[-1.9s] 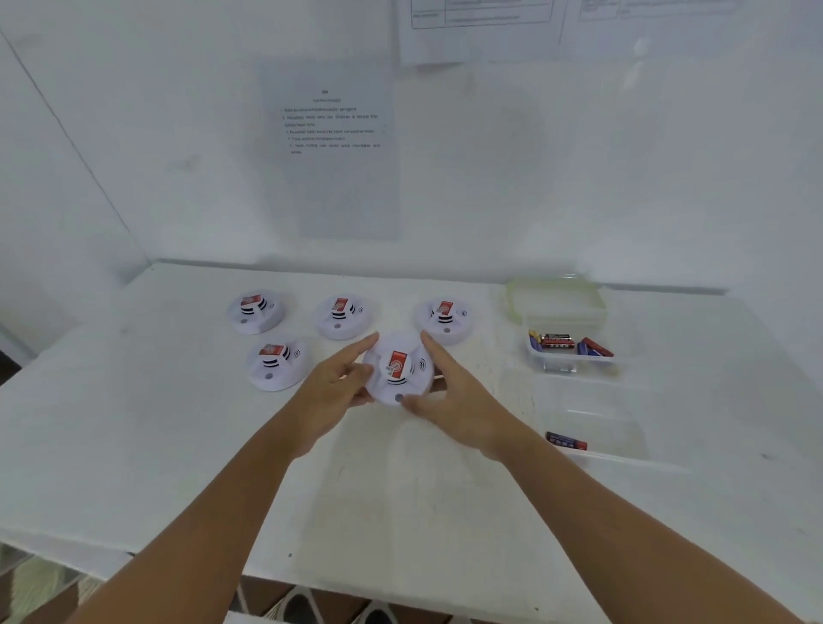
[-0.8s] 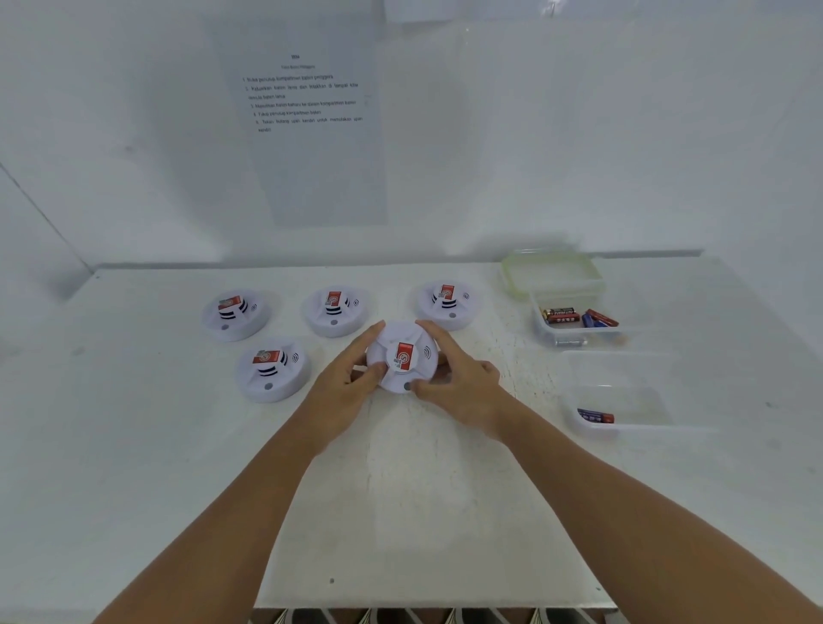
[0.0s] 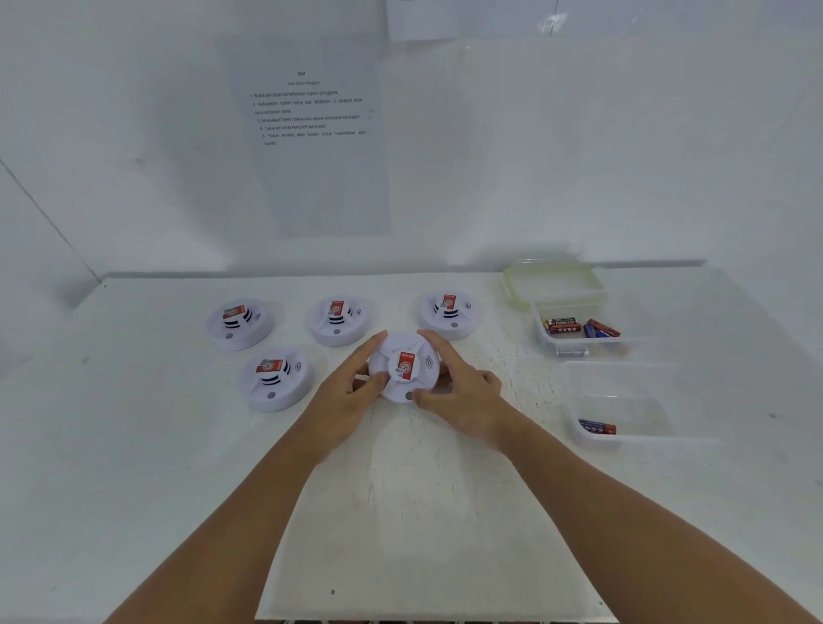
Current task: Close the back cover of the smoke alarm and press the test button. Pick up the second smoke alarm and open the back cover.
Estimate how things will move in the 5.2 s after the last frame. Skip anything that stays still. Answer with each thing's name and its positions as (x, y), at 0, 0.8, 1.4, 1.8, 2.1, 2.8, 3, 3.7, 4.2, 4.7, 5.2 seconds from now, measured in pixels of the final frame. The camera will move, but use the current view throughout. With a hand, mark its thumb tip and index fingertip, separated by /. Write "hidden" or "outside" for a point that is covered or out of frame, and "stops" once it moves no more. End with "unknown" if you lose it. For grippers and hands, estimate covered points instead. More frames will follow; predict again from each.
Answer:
white round smoke alarm: (274, 378) (274, 378) (274, 378) (274, 378) (274, 378) (274, 378) (274, 378) (274, 378) (274, 378) (284, 375) (242, 345)
left hand: (385, 370)/(384, 332) (386, 371)/(382, 334) (386, 372)/(382, 334) (386, 372)/(382, 334) (386, 373)/(382, 334) (386, 373)/(382, 335) (386, 372)/(382, 334) (378, 367)/(377, 350) (338, 367)/(322, 336) (288, 409)/(291, 336) (271, 392)/(236, 299)
right hand: (412, 389)/(420, 332) (419, 385)/(422, 330) (419, 387)/(420, 331) (420, 388)/(420, 330) (419, 388)/(419, 330) (419, 387)/(421, 330) (417, 387)/(421, 330) (410, 376)/(421, 335) (400, 351)/(400, 321) (314, 356)/(306, 337) (250, 344)/(247, 315)

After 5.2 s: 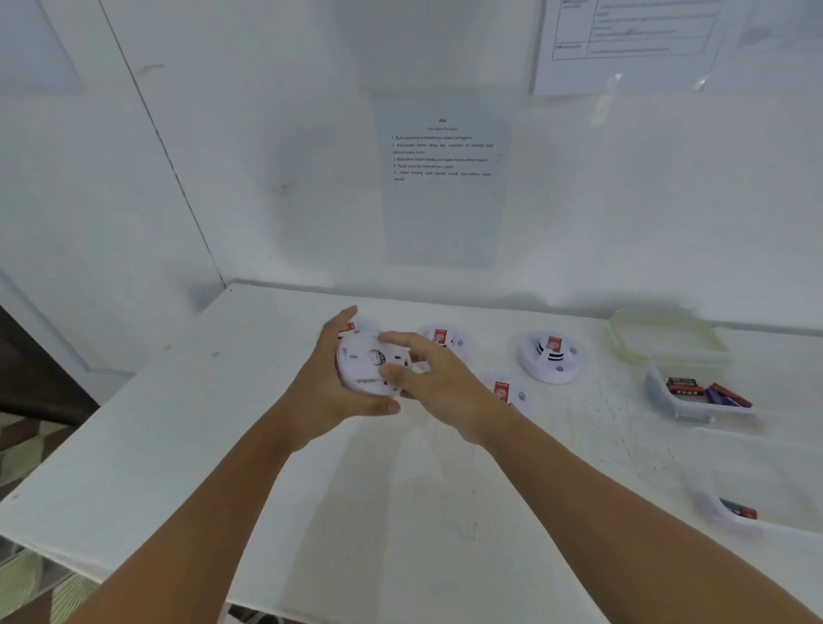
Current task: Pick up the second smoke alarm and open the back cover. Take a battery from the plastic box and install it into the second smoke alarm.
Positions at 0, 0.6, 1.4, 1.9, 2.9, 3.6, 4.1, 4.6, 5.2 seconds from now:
white round smoke alarm: (370, 363) (376, 377) (374, 384) (334, 388) (430, 370) (650, 396) (691, 423) (678, 419) (671, 411)
white plastic back cover: (372, 362) (379, 373) (377, 382) (396, 371) hidden (392, 408) stops
black AA battery: hidden hidden hidden (354, 387) (445, 368) (659, 397) (704, 479) stops
black AA battery: hidden hidden hidden (344, 388) (438, 368) (645, 395) (681, 421) (670, 420) (672, 414)
left hand: (394, 412)/(368, 319) (384, 426)/(383, 336) (380, 435)/(385, 348) (344, 440)/(338, 356) (437, 425)/(432, 337) (662, 457)/(646, 356) (693, 482)/(690, 379) (671, 474)/(686, 382) (661, 468)/(675, 378)
right hand: (381, 364)/(377, 336) (375, 405)/(373, 345) (367, 412)/(364, 352) (384, 401)/(390, 349) (457, 366)/(453, 352) (687, 385)/(691, 375) (735, 443)/(739, 437) (695, 444)/(678, 415) (687, 434)/(679, 409)

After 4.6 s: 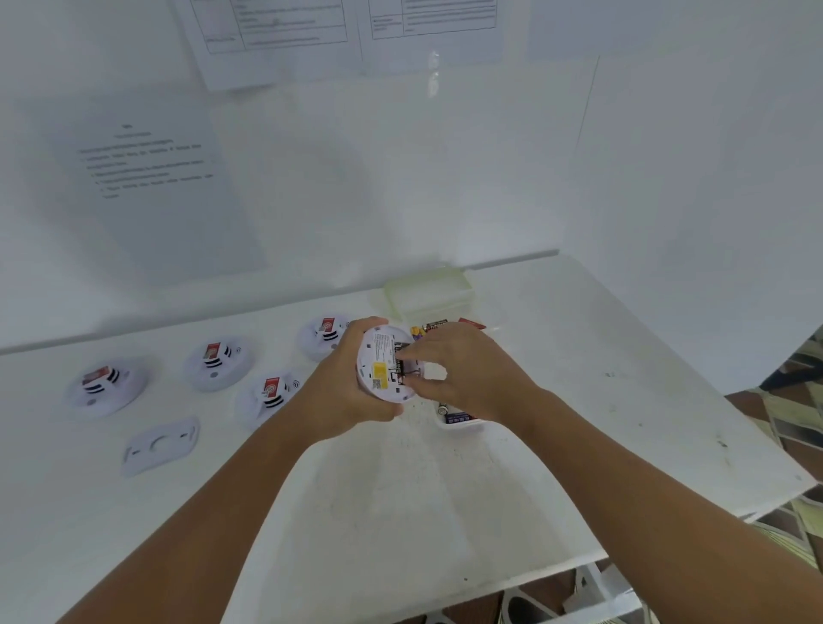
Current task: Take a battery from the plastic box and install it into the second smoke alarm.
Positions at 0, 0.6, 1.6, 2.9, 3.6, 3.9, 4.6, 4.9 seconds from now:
white round smoke alarm: (388, 364) (382, 359) (386, 318) (377, 305) (366, 309) (370, 309) (381, 296) (378, 297)
black AA battery: (400, 364) (396, 359) (463, 406) stops
black and red AA battery: hidden hidden (436, 326) (426, 281) (379, 308) (385, 310) (394, 294) (390, 294)
left hand: (397, 411)/(392, 330) (388, 409)/(385, 329) (406, 362)/(383, 284) (397, 346)/(371, 277) (383, 351)/(362, 278) (389, 352)/(369, 280) (400, 333)/(372, 265) (398, 332)/(368, 267)
right hand: (407, 380)/(397, 359) (393, 374)/(390, 355) (456, 323)/(449, 326) (417, 287)/(413, 285) (384, 299)/(375, 288) (400, 310)/(381, 297) (448, 333)/(444, 334) (442, 334)/(437, 335)

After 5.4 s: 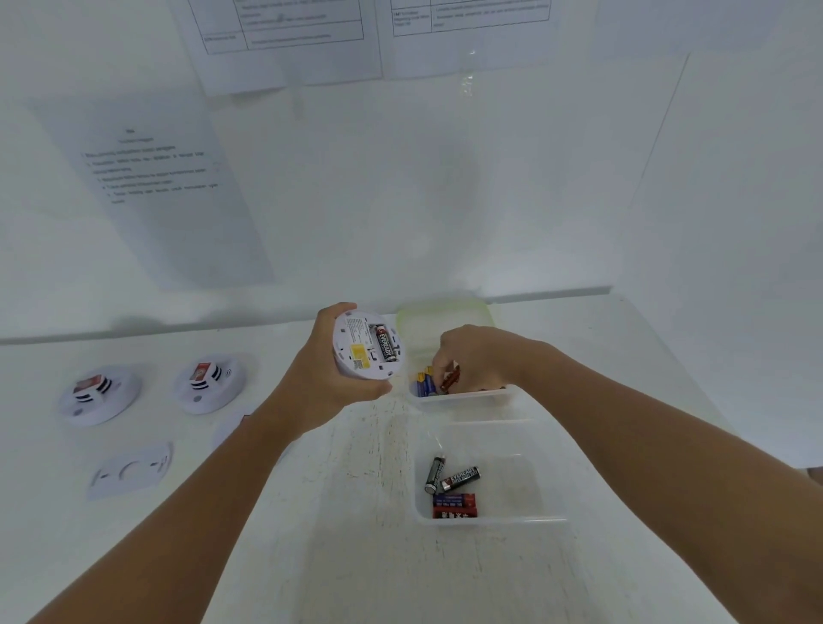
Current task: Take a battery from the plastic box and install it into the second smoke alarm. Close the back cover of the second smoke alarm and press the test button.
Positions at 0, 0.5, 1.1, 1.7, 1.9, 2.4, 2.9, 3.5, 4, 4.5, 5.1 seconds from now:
white round smoke alarm: (368, 345) (368, 351) (349, 352) (301, 366) (277, 375) (242, 388) (179, 404) outside (4, 463) (13, 465) outside
white plastic back cover: (130, 470) (130, 470) (130, 470) (130, 470) (130, 470) (130, 470) (130, 471) (131, 473) (99, 415) (66, 449) (49, 462)
black and red AA battery: (383, 342) (383, 349) (366, 350) (315, 361) (292, 372) (257, 385) (196, 399) (11, 453) (29, 458) hidden hidden
black and red AA battery: hidden (454, 380) (385, 335) (319, 365) (298, 374) (263, 385) (202, 399) (16, 452) (34, 458) hidden hidden
left hand: (387, 391)/(361, 310) (388, 399)/(362, 317) (369, 398)/(342, 320) (320, 413)/(293, 335) (297, 422)/(274, 340) (252, 444)/(241, 350) (189, 462)/(175, 362) (17, 515)/outside (27, 520)/(6, 424) (32, 521)/(26, 422) (17, 540)/(6, 434)
right hand: (452, 384)/(439, 387) (455, 387)/(444, 392) (377, 332)/(378, 319) (303, 362)/(304, 372) (298, 398)/(284, 376) (252, 419)/(283, 325) (190, 429)/(238, 332) (109, 498)/(133, 471) (69, 459)/(56, 402) (26, 486)/(9, 432) outside

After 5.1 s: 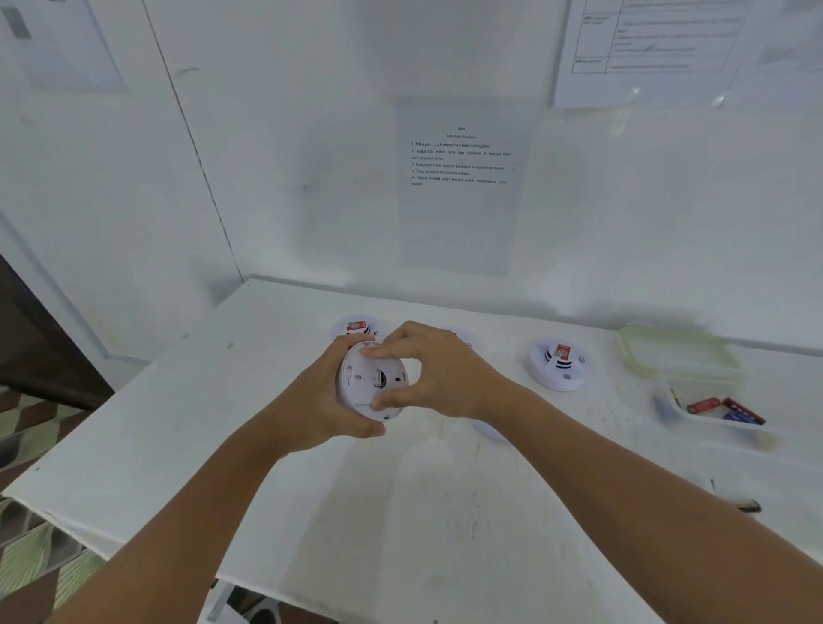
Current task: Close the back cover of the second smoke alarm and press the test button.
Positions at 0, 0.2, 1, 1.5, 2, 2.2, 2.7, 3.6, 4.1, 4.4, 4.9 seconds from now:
white round smoke alarm: (372, 381) (371, 379) (371, 376) (417, 381) (406, 388) (395, 386) (390, 387) stops
left hand: (384, 431)/(386, 347) (382, 430)/(384, 345) (386, 427)/(378, 330) (403, 392)/(394, 334) (380, 378)/(386, 351) (374, 389)/(379, 348) (368, 390)/(372, 356) stops
right hand: (370, 399)/(363, 350) (369, 401)/(363, 348) (366, 389)/(376, 344) (440, 366)/(435, 342) (411, 410)/(430, 353) (395, 414)/(417, 355) (389, 420)/(405, 364) (390, 418)/(401, 364) (392, 414)/(409, 361) (398, 413)/(409, 361) (396, 413)/(400, 362)

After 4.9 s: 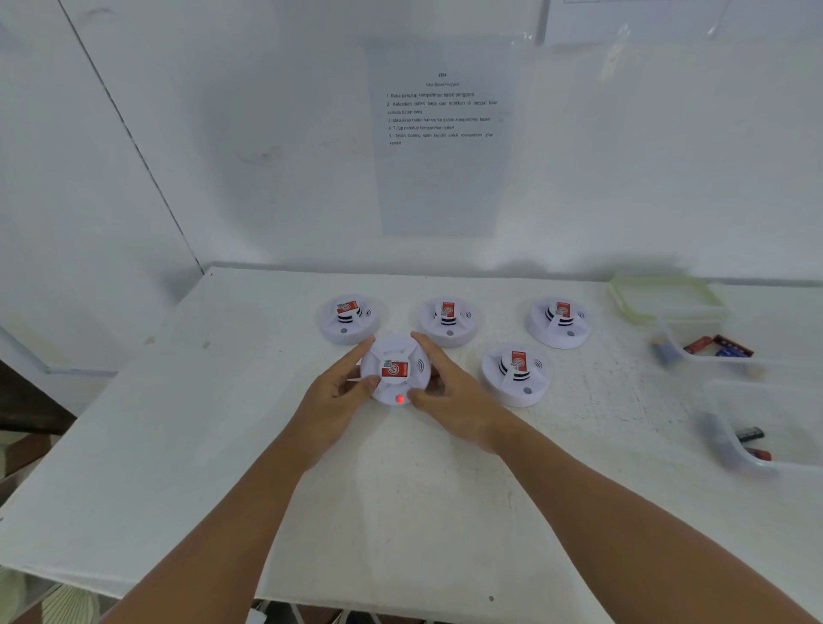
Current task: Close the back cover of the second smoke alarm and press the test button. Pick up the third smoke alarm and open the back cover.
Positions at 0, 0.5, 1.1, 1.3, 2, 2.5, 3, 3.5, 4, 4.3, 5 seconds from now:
white round smoke alarm: (348, 316) (348, 316) (348, 316) (348, 316) (348, 316) (348, 316) (348, 316) (348, 316) (356, 317) (335, 263) (330, 285)
left hand: (375, 376)/(373, 340) (375, 376)/(373, 340) (376, 376)/(372, 340) (375, 377)/(373, 340) (376, 376)/(373, 340) (376, 376)/(374, 339) (375, 356)/(381, 352) (344, 332)/(333, 306) (348, 346)/(357, 289) (357, 291)/(320, 237) (344, 330)/(337, 252)
right hand: (409, 395)/(406, 341) (411, 395)/(407, 340) (412, 394)/(404, 343) (412, 393)/(405, 344) (411, 395)/(404, 341) (413, 396)/(407, 344) (400, 370)/(413, 357) (381, 292)/(380, 285) (377, 292)/(369, 301) (360, 264)/(356, 255) (334, 299)/(320, 253)

